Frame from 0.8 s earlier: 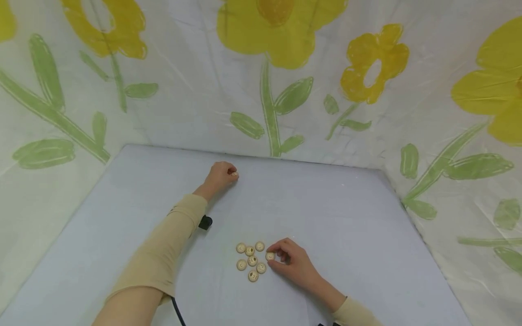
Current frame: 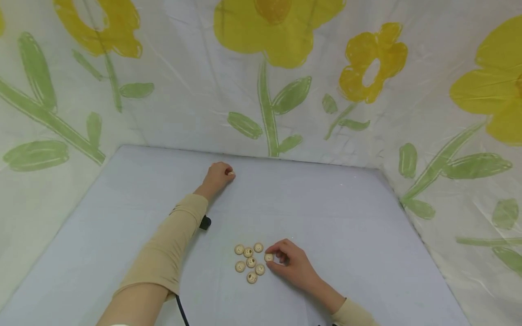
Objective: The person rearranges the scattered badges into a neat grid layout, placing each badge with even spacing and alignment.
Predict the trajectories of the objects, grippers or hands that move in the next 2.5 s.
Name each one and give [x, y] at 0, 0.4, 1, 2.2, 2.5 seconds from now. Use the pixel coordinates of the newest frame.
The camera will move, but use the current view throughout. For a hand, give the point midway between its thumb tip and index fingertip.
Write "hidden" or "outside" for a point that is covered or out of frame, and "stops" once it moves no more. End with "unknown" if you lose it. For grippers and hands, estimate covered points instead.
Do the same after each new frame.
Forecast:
left hand: [228, 174] [230, 175] [230, 173] [237, 178] [241, 184]

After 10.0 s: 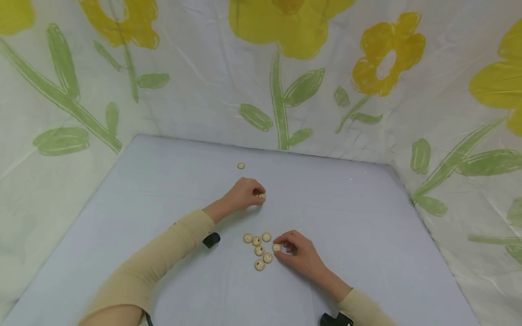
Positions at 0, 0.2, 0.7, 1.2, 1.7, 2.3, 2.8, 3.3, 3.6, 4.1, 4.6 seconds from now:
round cream badge: [263, 196] [264, 192] [265, 186] [264, 179] [266, 174] [266, 171] stops
left hand: [261, 196] [262, 193] [263, 187] [261, 179] [263, 174] stops

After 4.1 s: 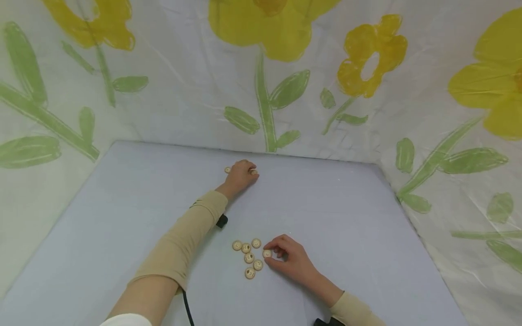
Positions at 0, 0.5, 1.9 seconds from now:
left hand: [253, 171] [253, 175] [246, 219]

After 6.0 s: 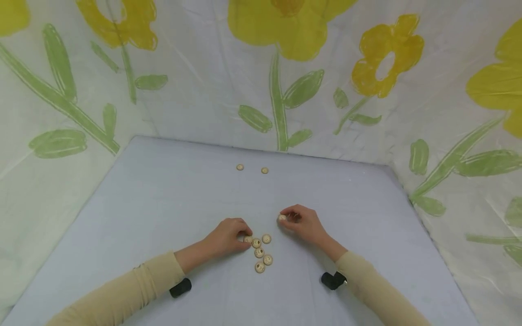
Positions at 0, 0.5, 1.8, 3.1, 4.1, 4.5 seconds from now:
round cream badge: [282, 217] [284, 201] [288, 177] stops
right hand: [278, 219] [280, 202] [284, 176] [285, 173] [286, 174] [287, 177]

